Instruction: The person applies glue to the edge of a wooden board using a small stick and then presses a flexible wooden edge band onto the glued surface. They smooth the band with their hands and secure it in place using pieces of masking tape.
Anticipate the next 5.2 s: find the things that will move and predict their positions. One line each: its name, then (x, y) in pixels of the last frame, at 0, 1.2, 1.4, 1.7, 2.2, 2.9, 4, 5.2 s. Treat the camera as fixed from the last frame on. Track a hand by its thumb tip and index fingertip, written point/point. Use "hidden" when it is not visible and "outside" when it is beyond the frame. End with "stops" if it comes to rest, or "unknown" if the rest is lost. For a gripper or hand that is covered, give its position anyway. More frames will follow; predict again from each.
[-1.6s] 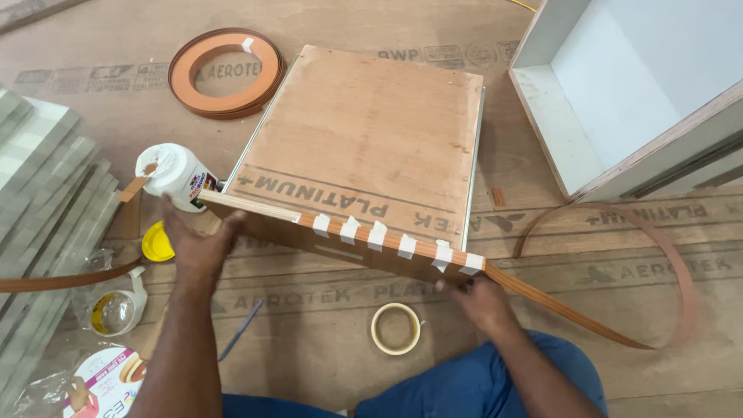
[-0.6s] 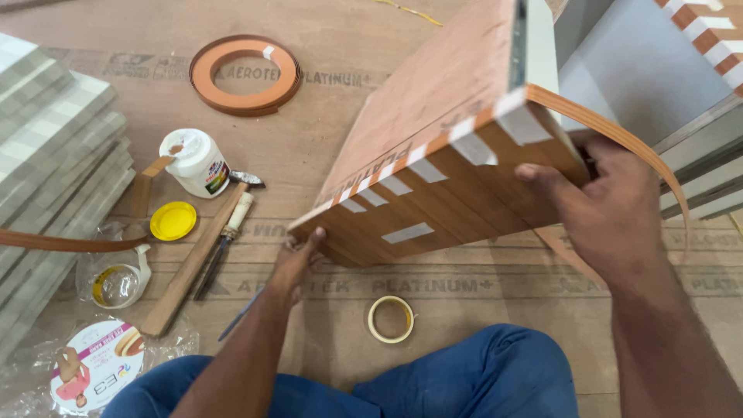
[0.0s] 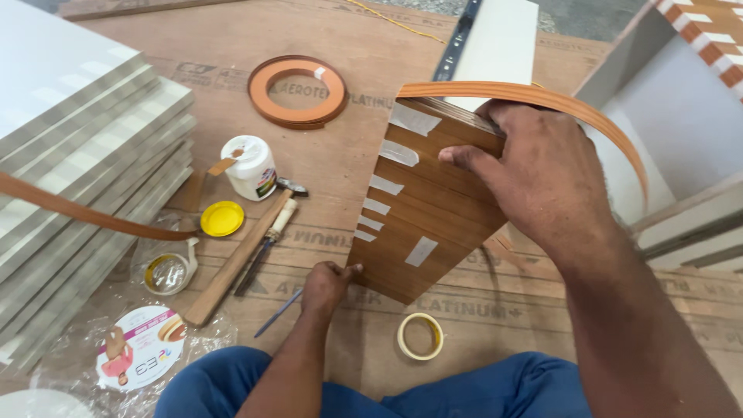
wooden drawer with brown front panel: (447, 186) (447, 170) (456, 164) stops
long orange-brown edge band strip: (604, 125) (566, 141) (590, 147) (595, 192) (582, 105) (604, 81) outside outside
small flat glue spreader stick: (223, 165) (223, 165) (225, 164) (233, 160) (228, 165) (219, 171) (435, 133) (453, 125)
left hand: (361, 268)/(343, 283) (278, 205)/(271, 208) (226, 168)/(209, 168) (222, 157)/(225, 165) (234, 143)/(230, 138) (199, 173)/(204, 176) (410, 181)/(415, 134) (439, 181)/(445, 135)
right hand: (442, 156)/(481, 129) (442, 193)/(484, 123) (534, 230)/(578, 174) (584, 220)/(585, 221) (584, 208)/(588, 207) (596, 141)/(590, 135) outside outside

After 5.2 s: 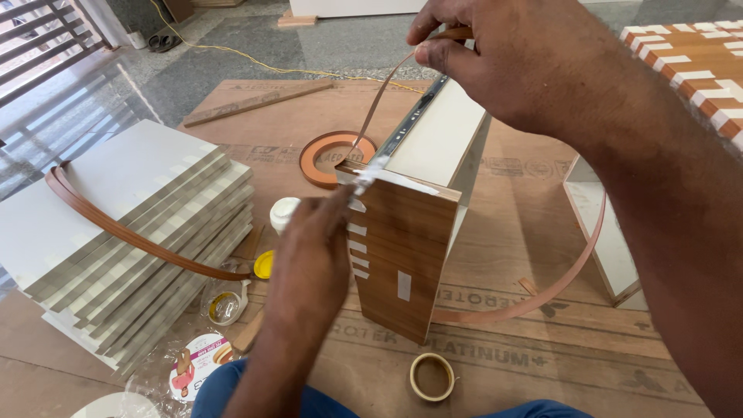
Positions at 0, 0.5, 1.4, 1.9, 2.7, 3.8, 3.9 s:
long orange-brown edge band strip: (435, 38) (435, 36) (427, 54) (452, 81) hidden (406, 21) (404, 22)
small flat glue spreader stick: (366, 180) (401, 190) (395, 226) (274, 221) (338, 177) (345, 175) (350, 179)
left hand: (345, 220)/(352, 187) (384, 229)/(390, 199) (351, 269)/(365, 245) (276, 233)/(275, 223) (319, 217)/(325, 191) (333, 206)/(334, 182) (341, 210)/(340, 182)
right hand: (423, 52)/(424, 43) (421, 52)/(420, 45) (416, 67)/(418, 54) (418, 66)/(422, 75) unknown

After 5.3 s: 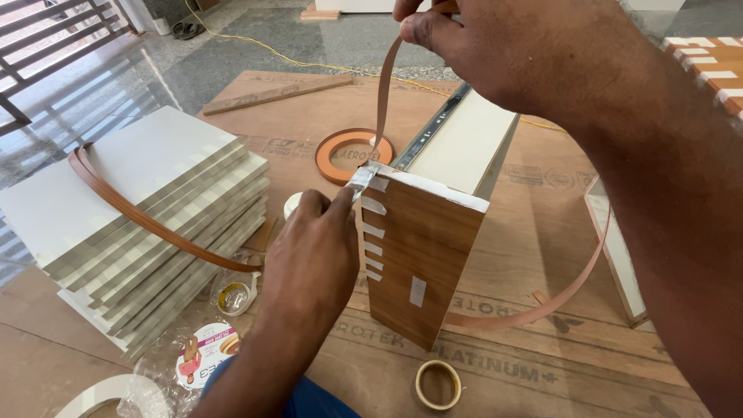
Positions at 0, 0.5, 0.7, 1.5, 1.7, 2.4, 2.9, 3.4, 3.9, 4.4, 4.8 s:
long orange-brown edge band strip: (424, 14) (426, 20) (431, 21) (436, 22) (438, 23) (441, 31) (445, 32) (452, 31) (441, 39) (437, 51) (452, 59)
small flat glue spreader stick: (362, 181) (395, 184) (372, 169) (406, 161) (406, 197) (453, 178) (392, 182) (401, 219) (292, 214) (281, 196) (398, 183)
left hand: (352, 216)/(352, 185) (377, 215)/(375, 190) (366, 195)/(361, 180) (399, 199)/(400, 169) (391, 240)/(394, 206) (441, 230)/(440, 192) (387, 214)/(384, 194) (364, 257)/(378, 227) (289, 225)/(290, 222) (273, 230)/(273, 209) (398, 238)/(392, 195)
right hand: (408, 29)/(412, 27) (411, 32)/(415, 27) (416, 37)/(423, 31) (419, 39)/(425, 32) (426, 40)/(430, 35) (423, 46)/(428, 39) (425, 48)/(429, 42) (438, 43)/(440, 36) (431, 41)/(440, 56) (447, 47)/(451, 63) (454, 58)/(457, 58)

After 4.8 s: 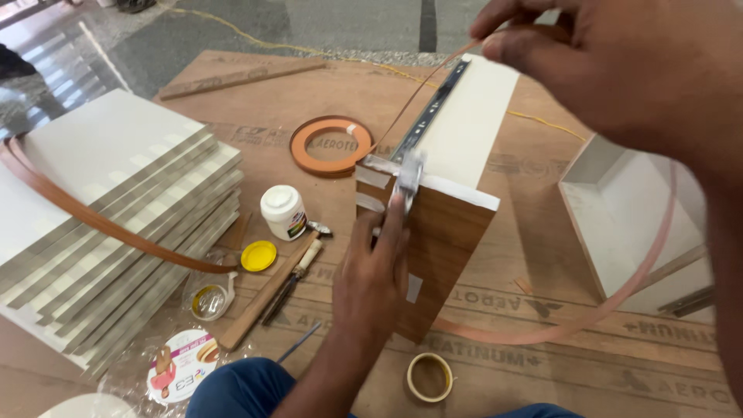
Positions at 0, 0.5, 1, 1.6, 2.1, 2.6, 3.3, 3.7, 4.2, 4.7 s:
long orange-brown edge band strip: (488, 38) (508, 33) (500, 25) (496, 14) (492, 16) (492, 16) (494, 24) stops
small flat glue spreader stick: (409, 176) (413, 191) (443, 195) (365, 182) (363, 179) (367, 172) (408, 181) (391, 178) (421, 180) (433, 173)
left hand: (409, 235)/(403, 190) (395, 239)/(396, 199) (417, 233)/(418, 200) (354, 234)/(350, 196) (359, 219)/(348, 186) (363, 215)/(350, 183) (396, 219)/(390, 184) (384, 218)/(376, 183) (404, 211)/(399, 181) (406, 198)/(404, 175)
right hand: (494, 37)/(491, 38) (498, 45)/(496, 36) (486, 40)/(490, 34) (477, 30)/(480, 22) (475, 30)/(477, 24) (473, 31)/(477, 27) (476, 36)/(481, 27) stops

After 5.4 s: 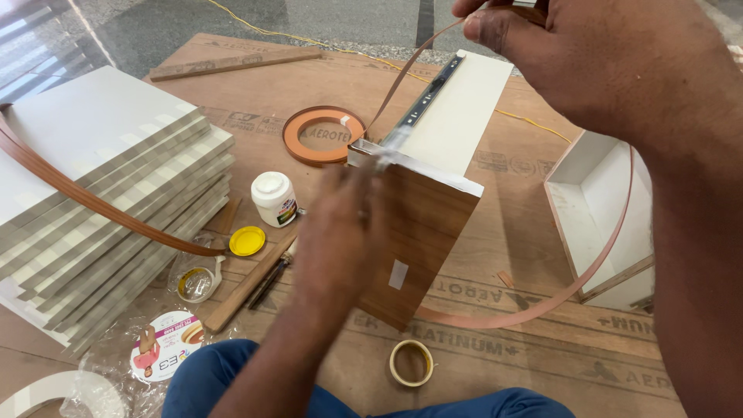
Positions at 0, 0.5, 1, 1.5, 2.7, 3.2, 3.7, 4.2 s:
long orange-brown edge band strip: (485, 12) (481, 12) (470, 17) (469, 21) (483, 21) (507, 128) (579, 193) (586, 205)
small flat glue spreader stick: (389, 146) (358, 156) (439, 198) (463, 184) (423, 208) (240, 198) (257, 187) (247, 190)
left hand: (386, 189)/(385, 163) (351, 198)/(349, 165) (423, 248)/(425, 203) (446, 220)/(445, 190) (380, 252)/(396, 212) (233, 219)/(211, 195) (259, 201)/(247, 184) (264, 180)/(236, 157)
right hand: (467, 23)/(473, 16) (466, 25)/(471, 16) (460, 28)/(470, 22) (458, 33)/(469, 20) (478, 31)/(479, 18) (529, 144)/(524, 123) (597, 221)/(587, 196) (601, 225)/(598, 201)

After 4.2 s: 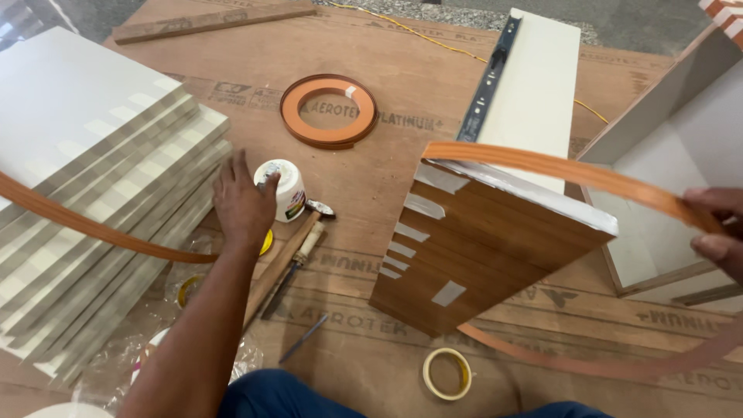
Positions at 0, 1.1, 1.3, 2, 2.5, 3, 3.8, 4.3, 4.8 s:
long orange-brown edge band strip: (673, 207) (733, 137) (730, 136) (729, 140) (688, 208) (652, 225) (643, 229) (679, 274) (679, 274)
left hand: (282, 177)/(245, 150) (552, 263)/(493, 167) (543, 293)/(493, 202) (544, 252)/(479, 166) (482, 204)/(399, 123) (481, 200)/(419, 103) (474, 204)/(404, 104) outside/(549, 347) outside/(512, 367)
right hand: (694, 233)/(687, 202) outside outside outside (718, 241)/(702, 203) (689, 254)/(668, 223) (666, 271)/(651, 229) outside/(668, 311) (650, 407)/(560, 284)

